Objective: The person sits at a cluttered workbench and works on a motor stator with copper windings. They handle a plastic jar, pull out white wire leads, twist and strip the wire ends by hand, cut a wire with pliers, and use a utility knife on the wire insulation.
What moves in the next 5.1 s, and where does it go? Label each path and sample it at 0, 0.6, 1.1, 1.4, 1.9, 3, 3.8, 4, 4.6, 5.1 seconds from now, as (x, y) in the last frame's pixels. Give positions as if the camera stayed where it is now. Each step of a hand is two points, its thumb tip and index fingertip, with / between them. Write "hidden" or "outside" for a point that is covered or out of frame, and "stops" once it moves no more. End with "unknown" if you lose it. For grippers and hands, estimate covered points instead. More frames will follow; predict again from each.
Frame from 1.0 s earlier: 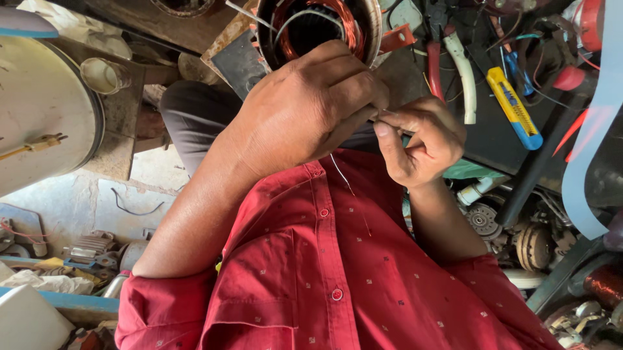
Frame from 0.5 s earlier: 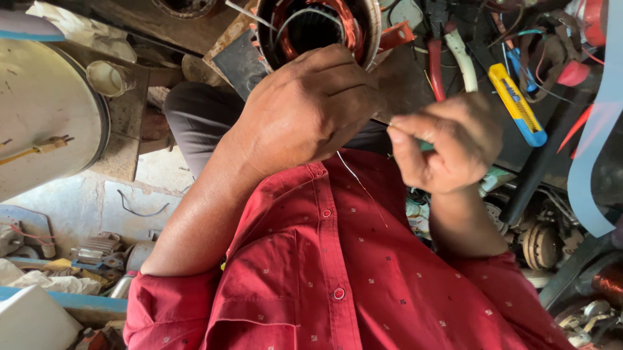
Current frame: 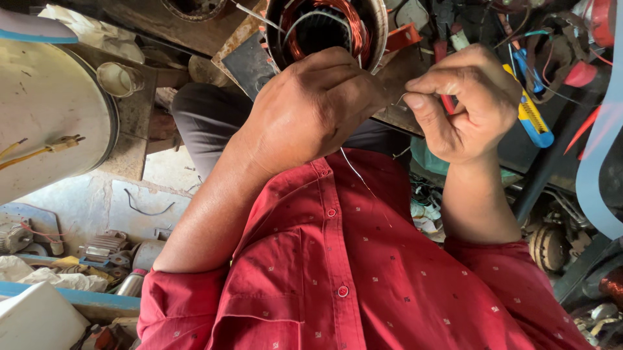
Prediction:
red-handled cutting pliers: (588, 126) (588, 126) (588, 126) (588, 126) (588, 126) (588, 126) (588, 126) (591, 126) (598, 125) (607, 169)
white wire lead with twisted copper end: (394, 102) (388, 117) (389, 120) (382, 112) (386, 100) (380, 95) (383, 88) (380, 101) (373, 93) (383, 61)
left hand: (366, 109)/(378, 94) (368, 120)/(379, 92) (366, 117)/(381, 93) (368, 114)/(382, 89) (363, 115)/(371, 94) (364, 113)/(372, 99) (366, 110)/(370, 96) (364, 108)/(367, 93) (361, 98)/(367, 81) (372, 85)/(382, 50)
right hand: (402, 90)/(420, 81) (395, 120)/(402, 114) (401, 121)/(409, 119) (389, 103)/(397, 103) (398, 90)/(413, 90) (390, 91)/(403, 93) (414, 82)/(423, 79) (569, 108)/(572, 94) (574, 142)/(600, 138) (613, 196)/(596, 198)

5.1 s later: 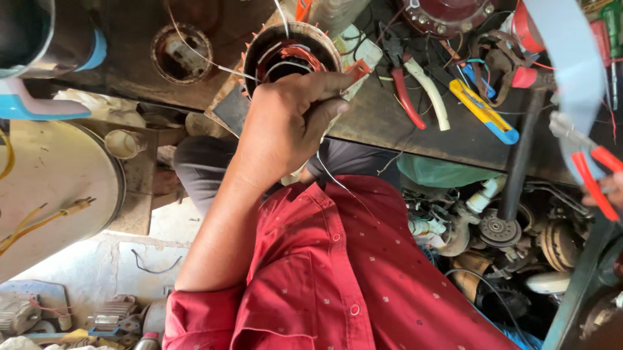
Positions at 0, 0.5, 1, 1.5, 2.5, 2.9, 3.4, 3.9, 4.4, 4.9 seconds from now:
red-handled cutting pliers: (587, 156) (515, 167) (458, 89) (449, 88) (442, 118) (451, 101) (453, 92) hidden hidden hidden
white wire lead with twisted copper end: (350, 86) (352, 103) (362, 103) (364, 107) (375, 93) (386, 94) (385, 93) (388, 82) (389, 107) (387, 109)
left hand: (345, 106)/(347, 77) (376, 72)/(379, 64) (393, 77)/(384, 83) (407, 76)/(386, 90) unknown
right hand: (600, 179)/(586, 184) (491, 198)/(495, 196) (484, 81)/(505, 94) (476, 73)/(501, 84) (447, 125)/(457, 125) (452, 118)/(461, 115) (452, 106)/(477, 95) (396, 92)/(385, 93) (385, 110)/(391, 102) (389, 113)/(398, 104)

